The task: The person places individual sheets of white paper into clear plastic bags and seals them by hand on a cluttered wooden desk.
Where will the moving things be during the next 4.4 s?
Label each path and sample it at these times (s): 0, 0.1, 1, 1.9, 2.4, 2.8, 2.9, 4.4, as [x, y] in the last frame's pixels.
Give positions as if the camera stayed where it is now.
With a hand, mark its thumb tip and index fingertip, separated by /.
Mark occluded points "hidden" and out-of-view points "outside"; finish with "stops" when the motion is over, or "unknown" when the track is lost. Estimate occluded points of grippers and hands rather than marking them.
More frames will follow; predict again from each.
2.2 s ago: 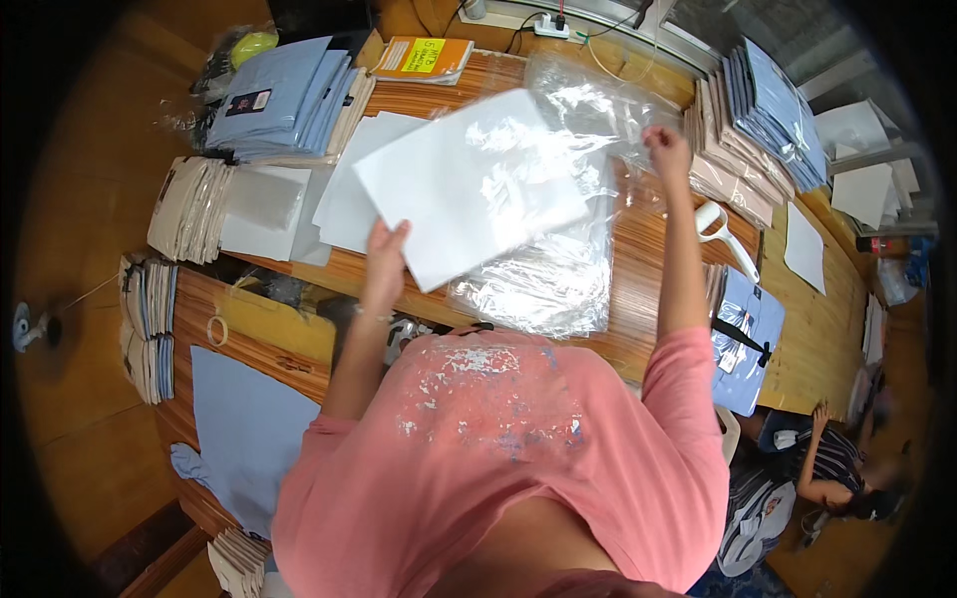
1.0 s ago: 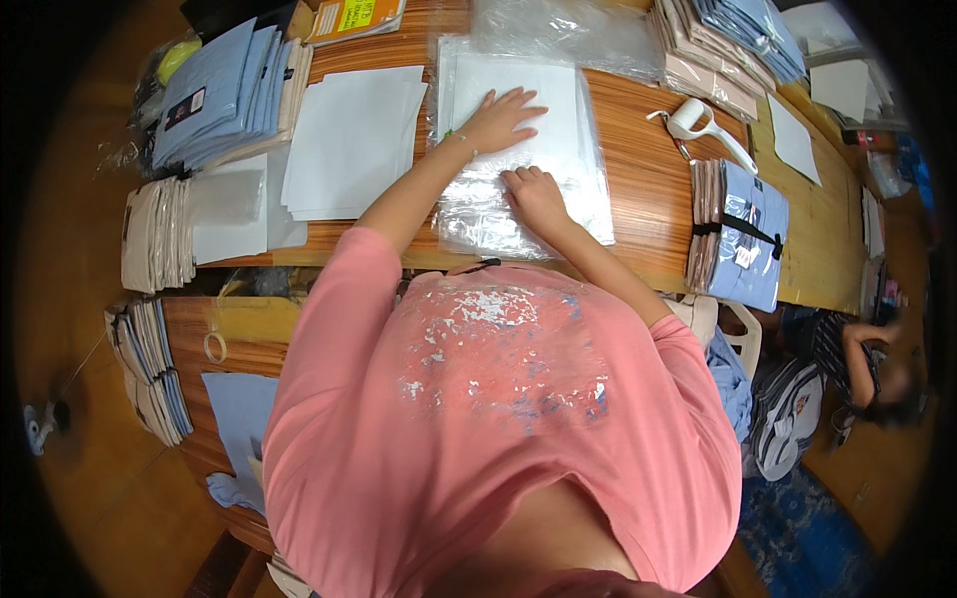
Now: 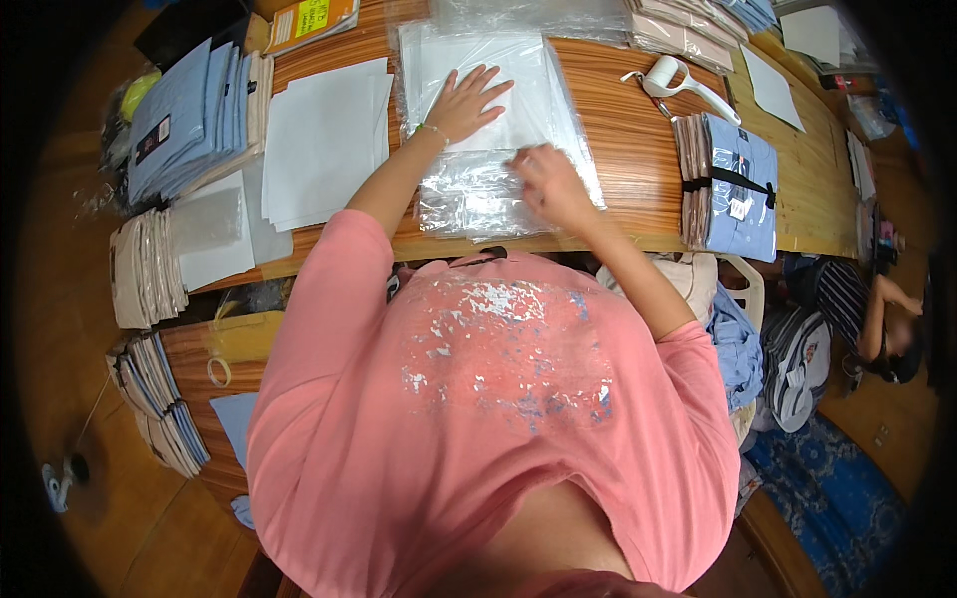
white paper sheet: [481, 93] [482, 91] [489, 97] [493, 104] [498, 102] [504, 123] [509, 131] [322, 148]
clear plastic bag: [484, 117] [485, 115] [494, 121] [498, 127] [498, 127] [499, 143] [503, 143] [528, 2]
left hand: [503, 109]/[512, 82] [504, 107]/[512, 80] [460, 216]/[466, 201] [448, 210]/[431, 202] [526, 219]/[533, 215] [465, 187]/[452, 179] [465, 188]/[456, 179] [477, 96]/[490, 85]
right hand: [530, 184]/[512, 167] [559, 181]/[534, 156] [564, 199]/[564, 197] [565, 212]/[582, 200] [523, 176]/[524, 167] [493, 164]/[497, 163] [513, 119]/[515, 120] [497, 157]/[481, 142]

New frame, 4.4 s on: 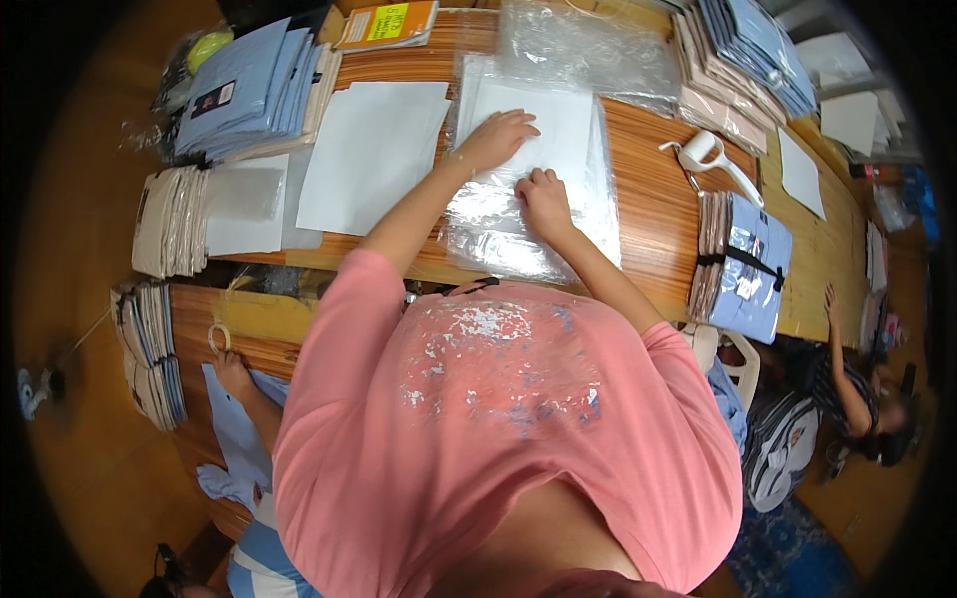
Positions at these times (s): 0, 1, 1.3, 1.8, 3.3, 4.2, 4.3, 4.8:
left hand: [525, 141]/[538, 132] [555, 157]/[564, 129] [552, 155]/[559, 130] [547, 159]/[558, 130] [572, 169]/[584, 150] [458, 234]/[468, 227] [461, 233]/[465, 226] [464, 225]/[457, 226]
right hand: [530, 202]/[519, 184] [524, 211]/[526, 205] [539, 193]/[539, 190] [532, 210]/[526, 205] [591, 243]/[574, 214] [591, 243]/[587, 237] [589, 241]/[589, 236] [584, 238]/[590, 239]

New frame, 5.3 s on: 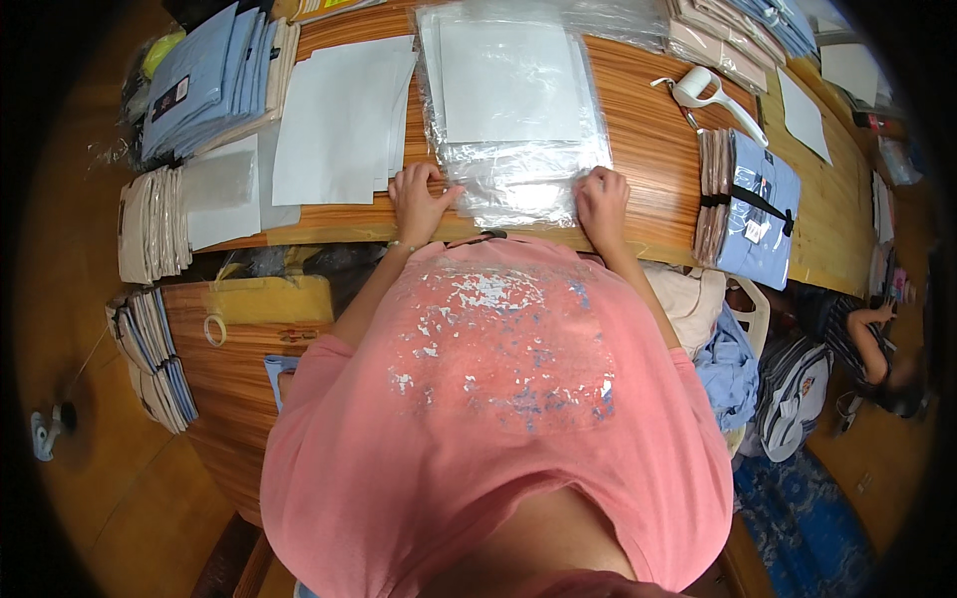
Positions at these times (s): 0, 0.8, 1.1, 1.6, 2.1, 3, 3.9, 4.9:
white paper sheet: [508, 81] [523, 82] [558, 122] [412, 77] [345, 122] stops
clear plastic bag: [511, 109] [511, 103] [539, 139] outside outside [573, 1] stops
left hand: [459, 187]/[440, 185] [487, 146]/[498, 144] [499, 156]/[495, 147] [350, 126]/[342, 111] [337, 177]/[298, 166] [516, 87]/[529, 64] [508, 82]/[521, 62] [526, 110]/[543, 95]
right hand: [579, 190]/[580, 183] [517, 223]/[498, 208] [630, 103]/[641, 95] [640, 14]/[644, 15] outside [505, 144]/[502, 143] [524, 183]/[519, 172] [596, 161]/[571, 150]

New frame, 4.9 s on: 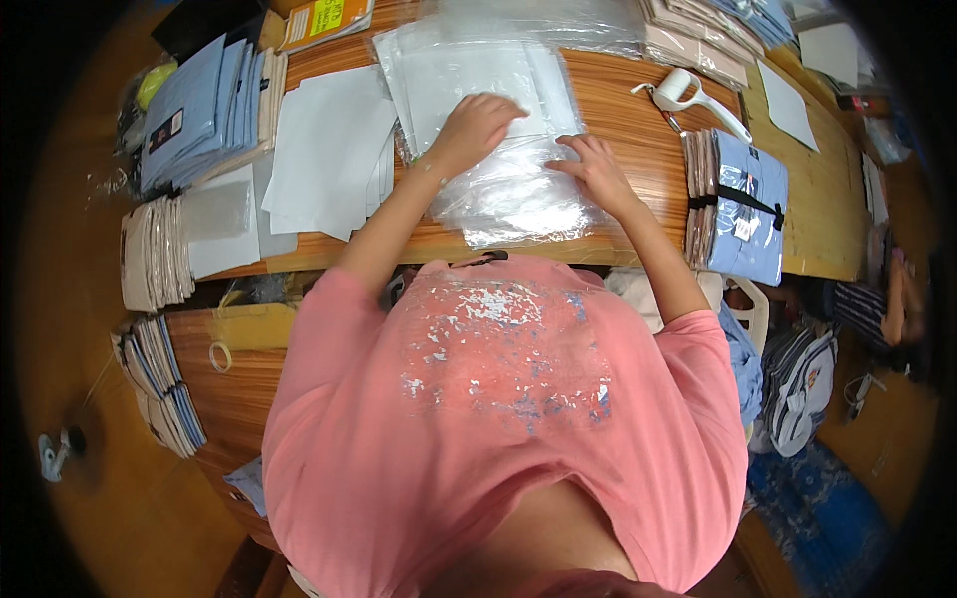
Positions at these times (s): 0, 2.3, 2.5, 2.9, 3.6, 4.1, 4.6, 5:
white paper sheet: [471, 96] [463, 99] [461, 102] [462, 109] [454, 131] [458, 152] [326, 151] [319, 153]
clear plastic bag: [483, 124] [474, 127] [472, 128] [472, 132] [450, 150] [467, 150] [511, 12] [535, 12]
left hand: [505, 129]/[521, 112] [436, 208]/[433, 206] [437, 207]/[432, 207] [428, 210]/[410, 210] [425, 182]/[413, 172] [416, 189]/[403, 180] [307, 208]/[296, 201] [318, 218]/[280, 233]
right hand: [579, 173]/[553, 164] [553, 186]/[558, 187] [548, 186]/[554, 187] [553, 188]/[559, 176] [454, 195]/[451, 190] [540, 111]/[549, 104] [618, 15]/[621, 9] [650, 10]/[652, 9]

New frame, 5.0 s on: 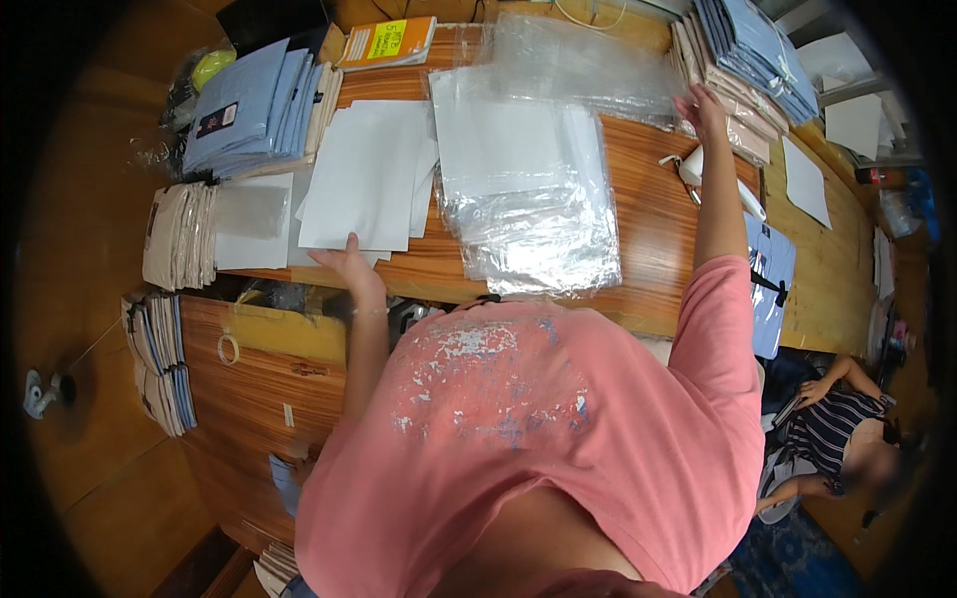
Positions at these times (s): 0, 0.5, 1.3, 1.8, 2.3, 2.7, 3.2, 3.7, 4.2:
white paper sheet: [505, 147] [514, 146] [514, 133] [516, 129] [513, 132] [515, 138] [524, 150] [516, 150] [514, 143]
left hand: [351, 238]/[313, 243] [501, 192]/[514, 185] [520, 148]/[530, 122] [529, 142]/[534, 118] [528, 144]/[535, 121] [526, 142]/[533, 119] [556, 154]/[568, 136] [549, 164]/[560, 150] [504, 248]/[508, 233]
right hand: [690, 83]/[692, 81] [537, 215]/[531, 190] [527, 198]/[528, 184] [525, 209]/[522, 203] [519, 217]/[517, 211] [520, 256]/[517, 248] [538, 255]/[536, 251] [571, 246]/[563, 232] [579, 235]/[574, 231]

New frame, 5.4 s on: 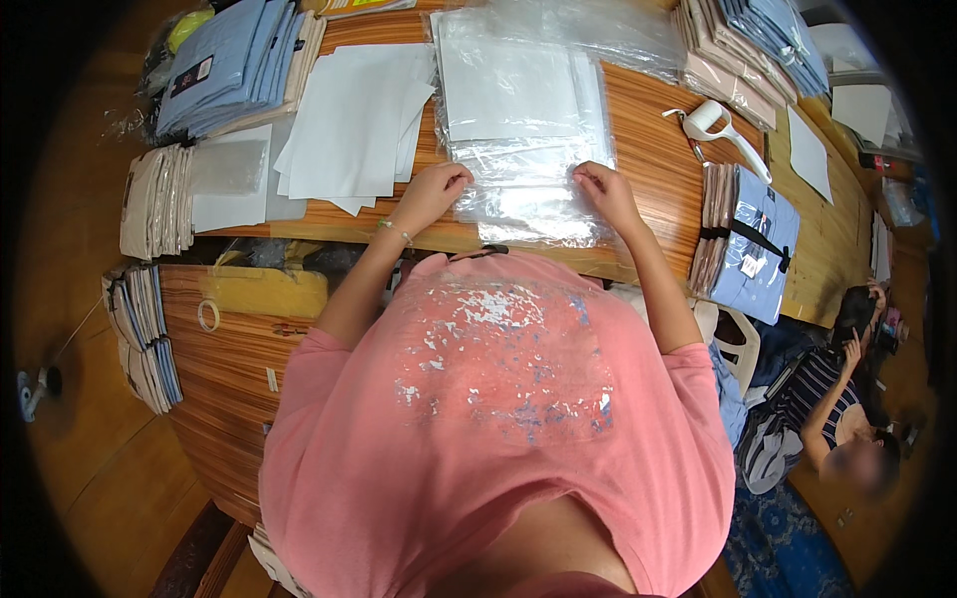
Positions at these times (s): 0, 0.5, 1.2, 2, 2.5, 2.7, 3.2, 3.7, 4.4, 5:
white paper sheet: [511, 87] [512, 88] [512, 93] [488, 133] [498, 134] [500, 134] [486, 117] [413, 111] [339, 121] [364, 102]
clear plastic bag: [514, 112] [515, 114] [515, 115] [484, 145] [490, 141] [480, 145] [479, 116] [408, 110] [568, 12] [584, 21]
left hand: [465, 183]/[466, 182] [465, 177]/[462, 170] [506, 178]/[511, 172] [413, 194]/[398, 170] [403, 198]/[400, 186] [418, 188]/[417, 175] [409, 155]/[407, 144] [340, 169]/[324, 153] [347, 159]/[306, 141] [533, 106]/[553, 85]
right hand: [579, 179]/[576, 175] [575, 174]/[577, 169] [546, 161]/[547, 148] [445, 178]/[447, 179] [566, 120]/[579, 119] [565, 117]/[578, 113] [584, 106]/[584, 104] [505, 57]/[494, 41] [655, 20]/[672, 11] [501, 162]/[497, 149]

